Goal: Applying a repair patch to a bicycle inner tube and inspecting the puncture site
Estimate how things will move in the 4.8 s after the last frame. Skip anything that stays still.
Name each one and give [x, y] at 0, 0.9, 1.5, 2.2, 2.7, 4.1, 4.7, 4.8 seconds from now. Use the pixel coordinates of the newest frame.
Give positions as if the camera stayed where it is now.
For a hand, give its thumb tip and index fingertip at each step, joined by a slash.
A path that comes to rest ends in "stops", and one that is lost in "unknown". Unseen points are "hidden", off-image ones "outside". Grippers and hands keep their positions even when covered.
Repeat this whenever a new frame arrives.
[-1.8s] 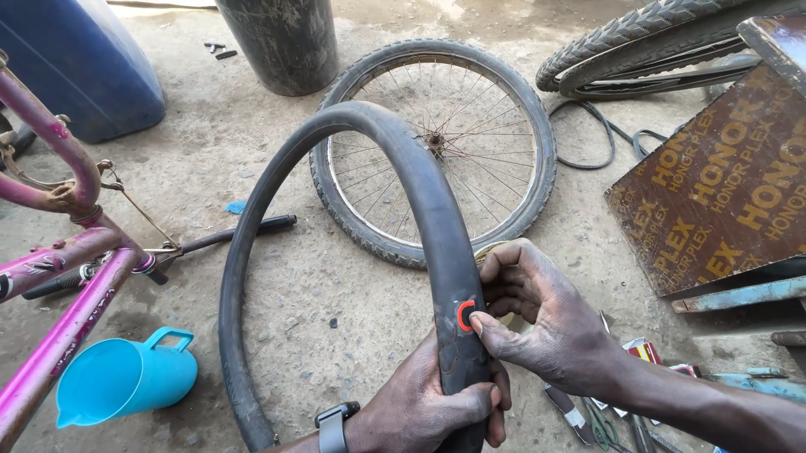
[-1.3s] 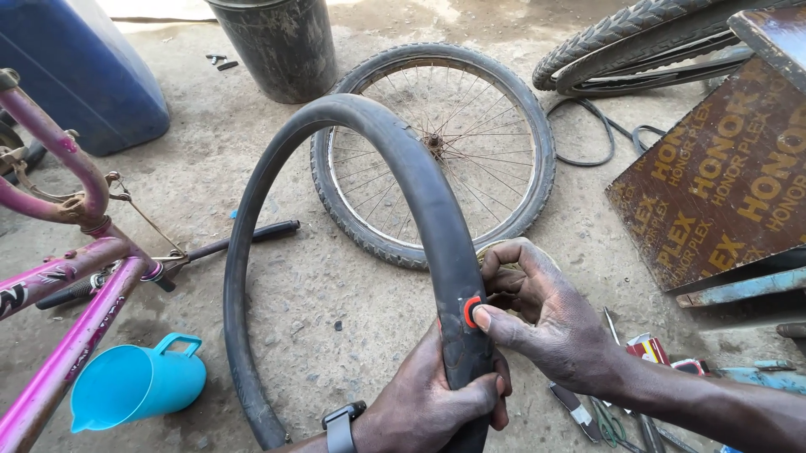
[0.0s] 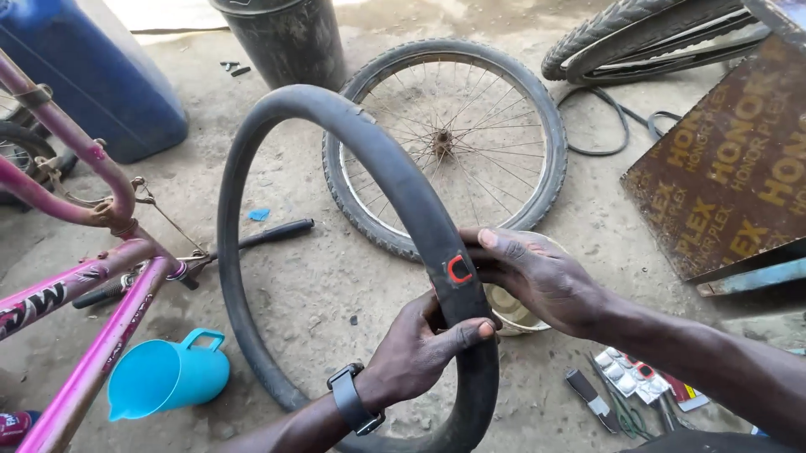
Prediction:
black bicycle inner tube: [422, 208] [442, 206] [443, 202] [393, 112] [412, 104] [331, 88] [320, 97] [319, 98]
left hand: [485, 332]/[481, 316] [420, 282]/[480, 318] [447, 288]/[491, 311] [437, 163]/[427, 150] [468, 132]/[466, 137] [390, 104]/[391, 140] [365, 109]/[373, 141] [372, 109]/[377, 144]
right hand: [488, 239]/[444, 241] [490, 273]/[447, 244] [474, 262]/[443, 245] [447, 180]/[415, 152] [453, 173]/[439, 164] [418, 186]/[413, 191] [412, 193]/[398, 186] [410, 189]/[398, 190]

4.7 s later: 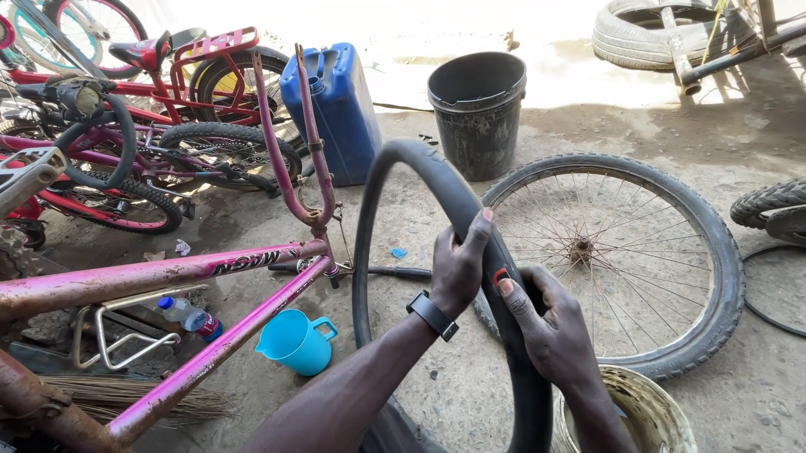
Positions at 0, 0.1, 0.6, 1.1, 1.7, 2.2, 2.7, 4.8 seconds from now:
black bicycle inner tube: [460, 201] [459, 201] [484, 203] [491, 200] [493, 198] [517, 203] [505, 204] [622, 259]
left hand: [487, 218]/[489, 239] [493, 220]/[492, 242] [502, 228]/[515, 248] [504, 229]/[525, 250] [508, 226]/[525, 243] [541, 231]/[556, 228] [526, 217]/[536, 217] [682, 325]/[675, 297]
right hand: [505, 290]/[499, 279] [505, 286]/[498, 281] [513, 288]/[504, 292] [513, 291]/[508, 288] [517, 288]/[510, 292] [544, 267]/[534, 305] [579, 257]/[531, 281] [758, 368]/[747, 351]

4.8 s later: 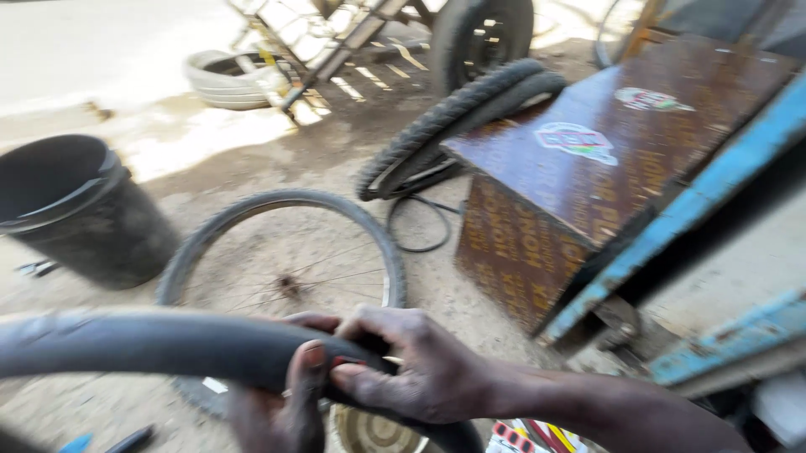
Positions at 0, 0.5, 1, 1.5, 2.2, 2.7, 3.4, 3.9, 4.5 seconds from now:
black bicycle inner tube: [227, 349] [208, 350] [209, 360] [175, 356] [208, 349] [199, 355] [218, 340] [193, 337] [196, 347]
left hand: [320, 358]/[309, 333] [286, 384]/[314, 346] [294, 395]/[319, 358] [250, 372]/[281, 345] [268, 369]/[290, 347] [266, 367]/[262, 351] [281, 349]/[274, 340] [256, 339]/[258, 335] [218, 386]/[264, 338]
right hand: [344, 379]/[343, 362] [322, 395]/[321, 404] [316, 413]/[308, 413] [301, 423]/[297, 399] [317, 392]/[318, 400] [313, 386]/[307, 387] [301, 392]/[311, 394] [327, 367]/[294, 353] [308, 410]/[306, 392]

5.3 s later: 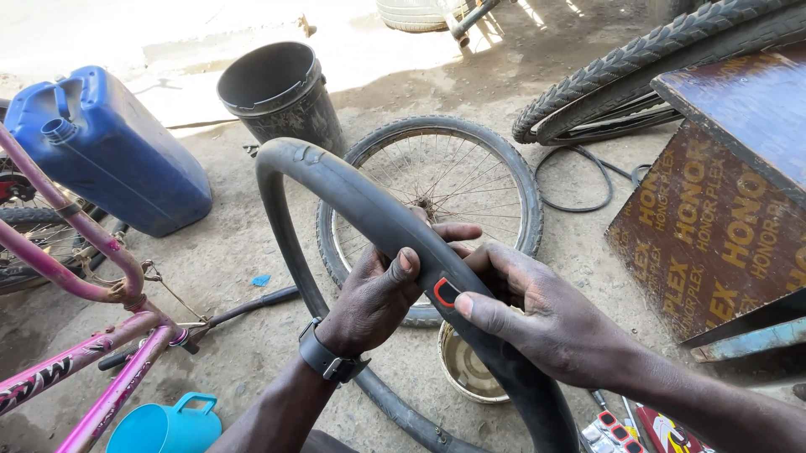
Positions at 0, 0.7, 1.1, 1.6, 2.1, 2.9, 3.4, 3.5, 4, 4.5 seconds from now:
black bicycle inner tube: [382, 216] [402, 213] [406, 215] [418, 214] [423, 221] [400, 220] [349, 232] [353, 234] [323, 239] [332, 242]
left hand: [407, 256]/[437, 226] [435, 233]/[444, 232] [448, 232]/[441, 232] [478, 232]/[448, 234] [484, 241]/[453, 243] [454, 241]/[431, 236] [404, 277]/[401, 261] [402, 276]/[400, 263] [372, 264]/[370, 259] [389, 266]/[379, 261]
right hand: [467, 301]/[461, 299] [473, 268]/[453, 276] [466, 278]/[447, 279] [480, 277]/[454, 268] [486, 287]/[466, 277] [480, 279]/[451, 255] [456, 285]/[436, 264] [454, 285]/[435, 266] [437, 293]/[418, 278] [425, 286]/[418, 292]

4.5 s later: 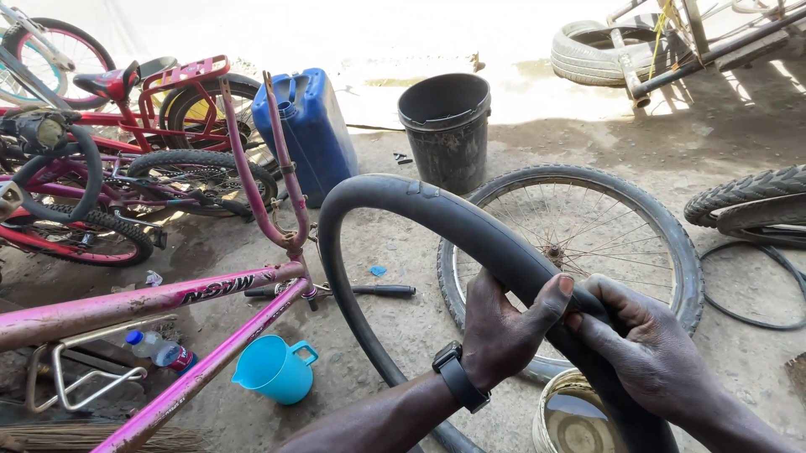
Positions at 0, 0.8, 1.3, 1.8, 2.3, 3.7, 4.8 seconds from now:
black bicycle inner tube: [501, 252] [519, 240] [547, 240] [545, 244] [546, 246] [547, 242] [538, 246]
left hand: [566, 287]/[549, 280] [549, 273]/[557, 294] [575, 289]/[579, 322] [589, 294]/[588, 314] [599, 299]/[590, 304] [596, 297]/[595, 306] [584, 295]/[581, 303]
right hand: [573, 321]/[563, 324] [591, 306]/[572, 312] [594, 311]/[586, 313] [599, 310]/[593, 316] [615, 309]/[592, 303] [611, 305]/[591, 307] [609, 308]/[581, 296]

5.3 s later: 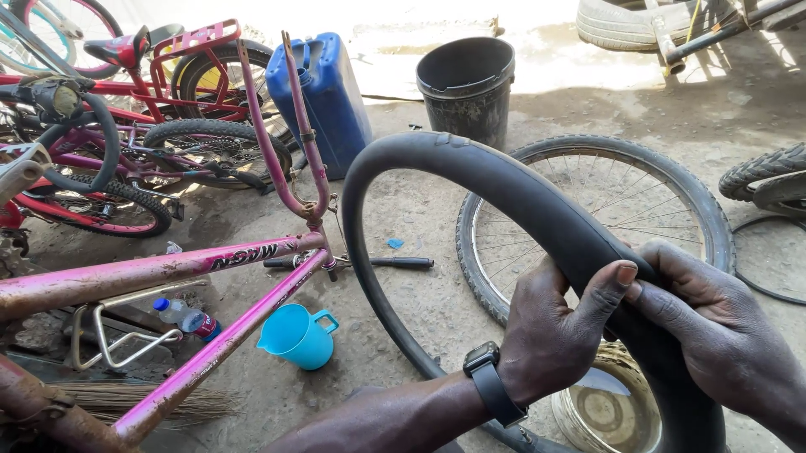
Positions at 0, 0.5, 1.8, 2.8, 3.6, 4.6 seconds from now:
black bicycle inner tube: [567, 233] [551, 211] [551, 243] [558, 253] [569, 253] [622, 224]
left hand: [629, 275]/[615, 278] [596, 257]/[603, 264] [497, 187]/[557, 208] [507, 177]/[564, 207] [522, 181]/[573, 205] [703, 319]/[678, 308]
right hand: [638, 289]/[609, 278] [632, 287]/[600, 263] [577, 331]/[554, 285] [575, 339]/[565, 277] [587, 334]/[575, 278] outside/[804, 267]

